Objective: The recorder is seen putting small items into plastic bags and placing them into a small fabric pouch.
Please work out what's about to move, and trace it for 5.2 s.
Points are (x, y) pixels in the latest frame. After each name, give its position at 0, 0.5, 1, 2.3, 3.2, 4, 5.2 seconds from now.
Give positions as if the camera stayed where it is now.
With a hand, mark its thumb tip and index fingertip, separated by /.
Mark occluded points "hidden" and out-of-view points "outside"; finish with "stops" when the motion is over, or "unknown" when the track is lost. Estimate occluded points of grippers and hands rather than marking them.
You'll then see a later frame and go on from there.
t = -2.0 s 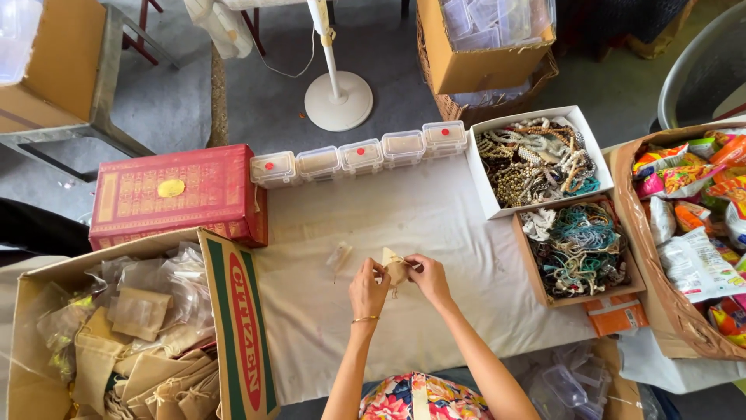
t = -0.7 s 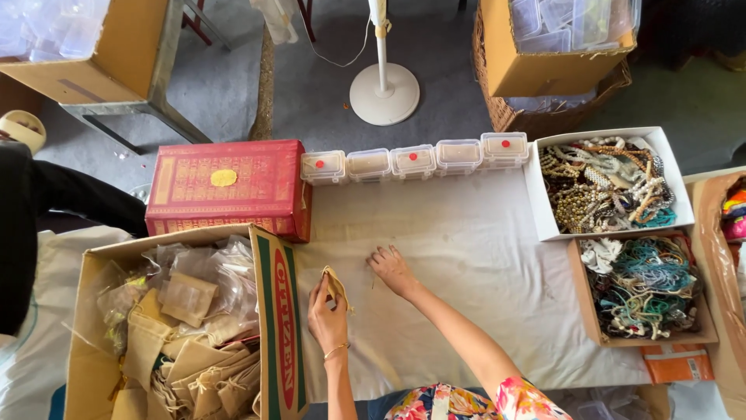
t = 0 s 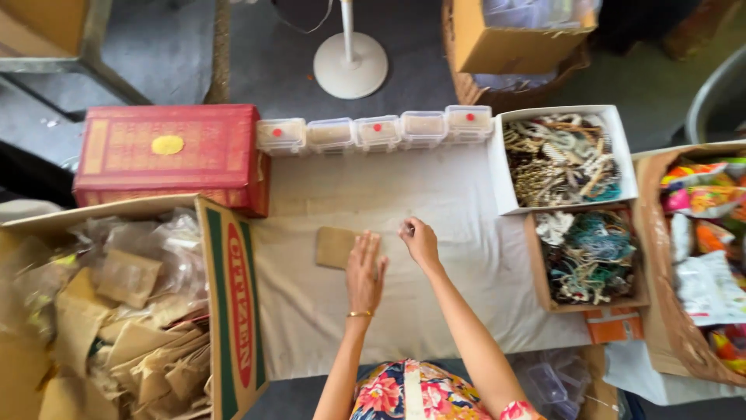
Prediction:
beige drawstring pouch: (338, 247) (338, 247) (347, 250) (393, 246) (414, 239) (408, 239) (413, 249)
small clear plastic bag: (407, 228) (439, 217) (439, 233) (420, 253) hidden (410, 255) (412, 258)
left hand: (385, 257)/(376, 235) (486, 313)/(491, 261) (372, 240)/(364, 244) (406, 255)/(401, 256) (414, 257)/(413, 246) (395, 250)/(395, 242) (404, 259)/(399, 241)
right hand: (395, 232)/(402, 226) (433, 221)/(439, 219) (435, 231)/(436, 230) (414, 252)/(413, 249) (422, 251)/(431, 243) (416, 256)/(416, 242) (412, 262)/(413, 246)

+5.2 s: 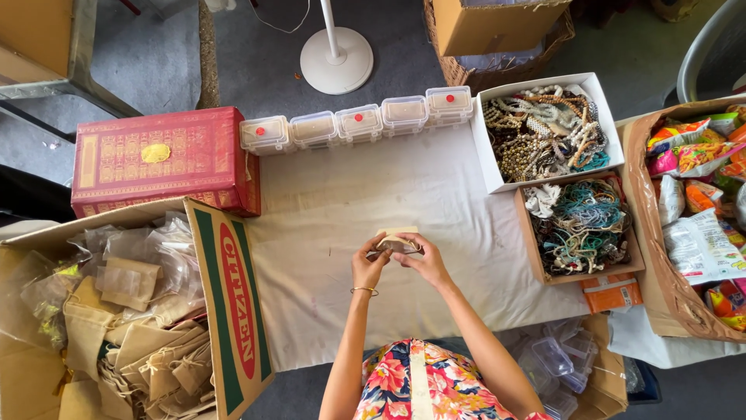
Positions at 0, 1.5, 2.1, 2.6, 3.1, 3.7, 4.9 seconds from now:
left hand: (389, 250)/(384, 233) (377, 245)/(380, 235) (380, 247)/(377, 231) (376, 243)/(377, 233) (388, 247)/(393, 238) (372, 231)/(376, 234) (378, 233)/(378, 235)
right hand: (397, 252)/(396, 236) (401, 246)/(395, 233) (409, 242)/(404, 230) (406, 239)/(403, 231) (388, 246)/(397, 227) (412, 225)/(410, 222) (390, 258)/(398, 248)

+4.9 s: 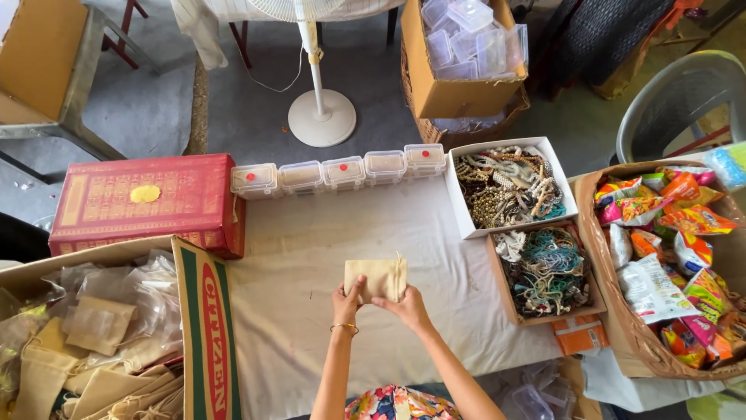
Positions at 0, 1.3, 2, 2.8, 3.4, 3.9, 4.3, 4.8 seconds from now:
beige drawstring pouch: (375, 280) (377, 280) (359, 294) (370, 274) stops
left hand: (362, 275)/(361, 278) (367, 284)/(356, 276) (364, 296)/(362, 285) (368, 287)/(368, 282) (364, 289)/(368, 287) (376, 303)/(373, 286) (368, 290)/(365, 282) (363, 284)/(365, 279)
right hand: (374, 301)/(381, 291) (385, 281)/(385, 285) (374, 300)/(370, 294) (383, 282)/(384, 277) (386, 284)/(385, 278) (392, 283)/(386, 277) (391, 275)/(381, 275) (380, 286)/(379, 272)

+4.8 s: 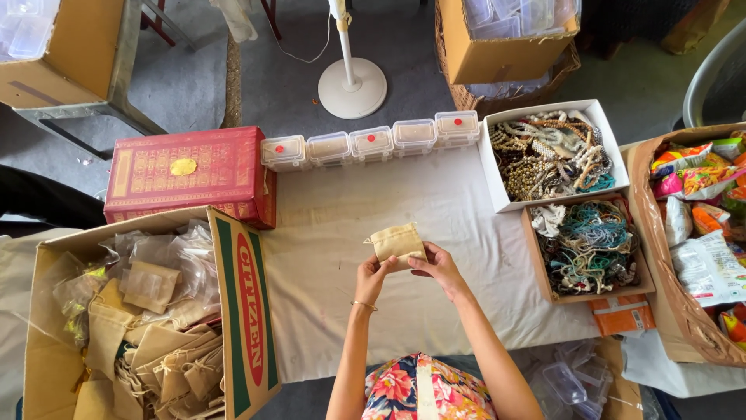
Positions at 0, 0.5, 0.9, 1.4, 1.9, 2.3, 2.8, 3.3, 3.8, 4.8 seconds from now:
beige drawstring pouch: (399, 246) (401, 251) (408, 265) (404, 260) (403, 261) (402, 273) (402, 276) (402, 278) (402, 277) (406, 268)
left hand: (392, 257)/(395, 252) (398, 262)/(398, 257) (406, 271)/(406, 258) (401, 268)/(397, 257) (391, 263)/(391, 255) (392, 268)/(389, 268) (383, 274)/(376, 261) (397, 293)/(402, 271) (391, 286)/(401, 267) (401, 271)/(399, 264)
right hand: (409, 259)/(409, 245) (414, 256)/(412, 253) (423, 257)/(418, 253) (424, 248)/(414, 249) (419, 249)/(415, 252) (415, 261)/(414, 264) (413, 264)/(426, 250) (394, 299)/(407, 263) (407, 291)/(405, 264) (412, 264)/(414, 261)

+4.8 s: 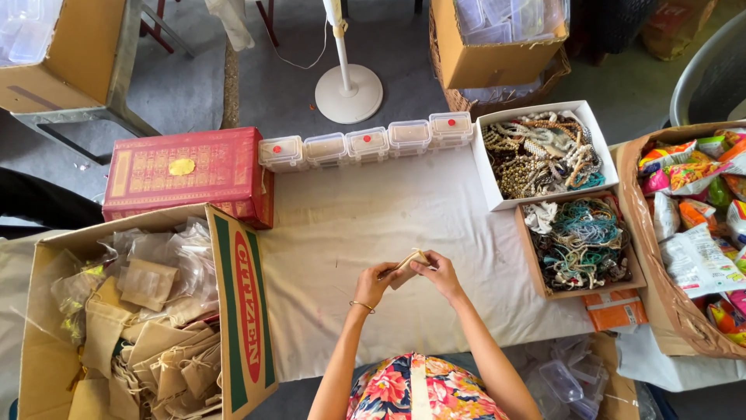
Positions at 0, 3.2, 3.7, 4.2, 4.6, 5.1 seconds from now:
beige drawstring pouch: (406, 270) (408, 235) (408, 235) (408, 235) (396, 243) (361, 242)
left hand: (400, 271)/(398, 264) (417, 320)/(380, 281) (422, 316)/(384, 277) (419, 289)/(395, 263) (391, 244)/(371, 234) (366, 249)/(359, 251)

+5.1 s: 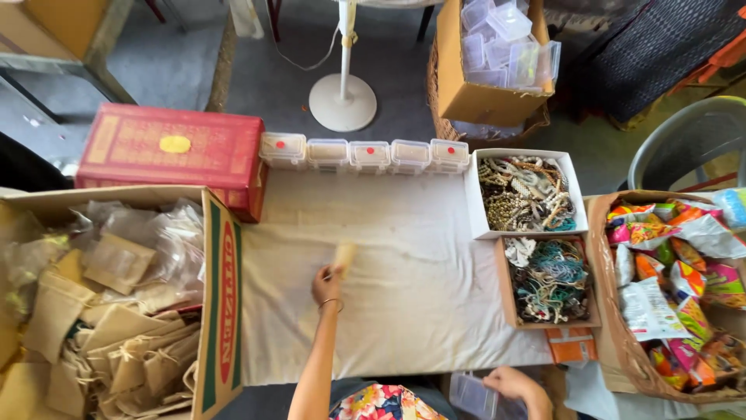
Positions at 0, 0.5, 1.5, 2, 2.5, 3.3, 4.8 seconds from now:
beige drawstring pouch: (343, 259) (323, 263) stops
clear plastic hinged box: (476, 397) (375, 291) (409, 288) (395, 312) (382, 287) (394, 278) (395, 277)
bunch of small white packets: (519, 251) (519, 251) (519, 251) (515, 239) (482, 254) (446, 300) (406, 276)
left hand: (341, 265)/(333, 265) (351, 270)/(337, 266) (398, 309)/(393, 273) (396, 326)/(384, 292) (384, 305)/(366, 279) (392, 294)/(378, 267) (391, 292)/(378, 264)
right hand: (480, 380)/(484, 387) (386, 303)/(387, 287) (439, 274)/(430, 268) (508, 246)/(522, 230) (483, 272)/(487, 261) (452, 300)/(449, 290) (409, 288)/(411, 283)

